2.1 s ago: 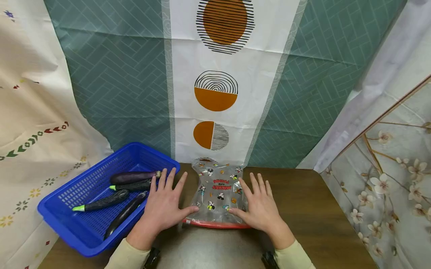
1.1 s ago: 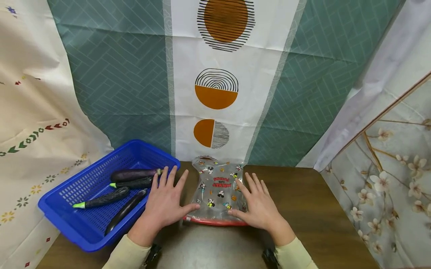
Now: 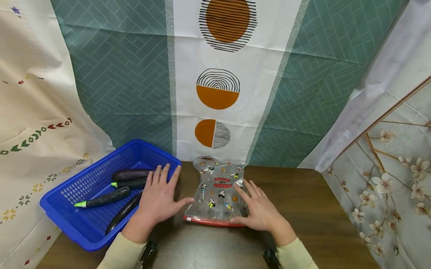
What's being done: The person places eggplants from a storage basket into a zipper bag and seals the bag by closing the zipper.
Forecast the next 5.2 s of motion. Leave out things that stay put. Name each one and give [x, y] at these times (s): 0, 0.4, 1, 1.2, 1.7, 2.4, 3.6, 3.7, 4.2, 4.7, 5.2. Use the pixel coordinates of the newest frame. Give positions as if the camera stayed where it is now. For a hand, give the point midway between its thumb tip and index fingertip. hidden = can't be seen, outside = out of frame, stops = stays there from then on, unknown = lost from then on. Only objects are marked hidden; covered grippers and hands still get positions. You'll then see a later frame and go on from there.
left hand: [183, 183] [177, 179] [171, 176] [170, 176] [167, 175] [164, 176] [153, 178] [153, 177] [150, 171] [144, 169] [138, 173]

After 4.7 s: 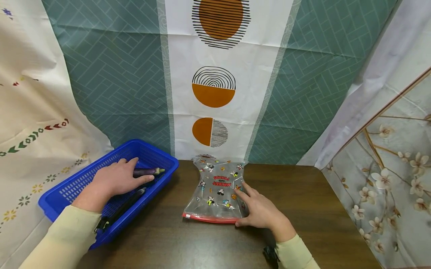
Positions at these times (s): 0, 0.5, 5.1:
left hand: [141, 169] [135, 172] [114, 196]

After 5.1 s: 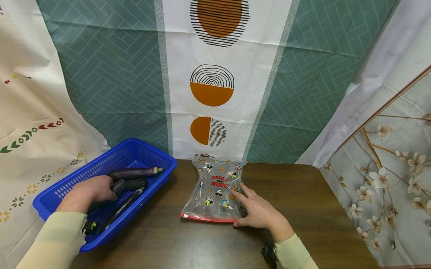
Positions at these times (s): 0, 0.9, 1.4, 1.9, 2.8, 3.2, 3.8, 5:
dark eggplant with bright green stem: [112, 191] [117, 190] [121, 186] [132, 182] [149, 182] [158, 181] [178, 192] [188, 199]
left hand: [111, 196] [122, 189] [125, 186] [135, 187] [152, 186] [159, 187] [179, 197] [188, 204]

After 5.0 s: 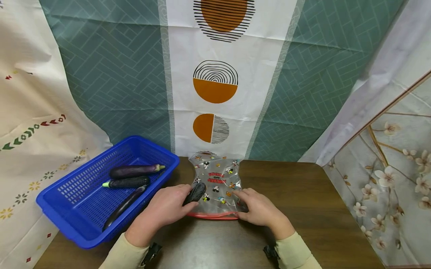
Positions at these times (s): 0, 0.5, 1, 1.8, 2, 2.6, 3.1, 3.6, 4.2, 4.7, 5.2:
dark eggplant with bright green stem: [191, 197] [192, 198] [193, 199] [204, 210] [206, 213] [208, 219] [208, 221] [206, 219] [205, 216] stops
left hand: [191, 202] [191, 202] [192, 204] [203, 215] [204, 219] [208, 225] [207, 227] [203, 226] [202, 223] [199, 222] [195, 222]

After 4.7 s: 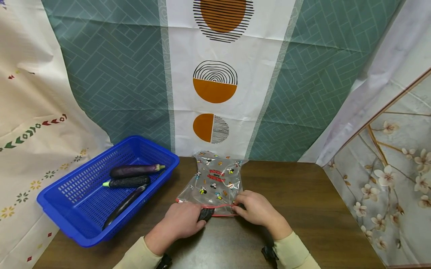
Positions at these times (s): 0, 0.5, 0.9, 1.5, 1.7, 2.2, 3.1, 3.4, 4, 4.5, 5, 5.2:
dark eggplant with bright green stem: [204, 215] [202, 216] [200, 216] [200, 215] [200, 214] [199, 214] [197, 214] [196, 213] [196, 214] [198, 211] [201, 206] [202, 205]
left hand: [199, 221] [195, 221] [193, 222] [195, 221] [195, 221] [193, 221] [193, 220] [192, 224] [189, 222] [186, 224] [189, 223] [190, 222]

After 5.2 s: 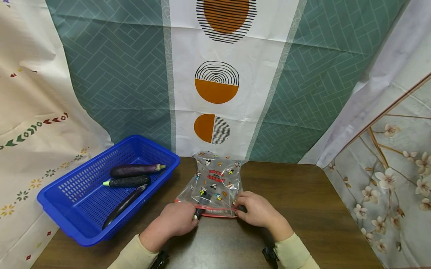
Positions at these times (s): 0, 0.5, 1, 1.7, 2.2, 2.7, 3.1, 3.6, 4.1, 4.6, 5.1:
dark eggplant with bright green stem: [203, 205] [205, 203] [208, 200] [210, 198] [211, 196] stops
left hand: [190, 222] [192, 221] [187, 221] [193, 218] [194, 218] [196, 215] [197, 215] [192, 204] [185, 187] [175, 175] [166, 167]

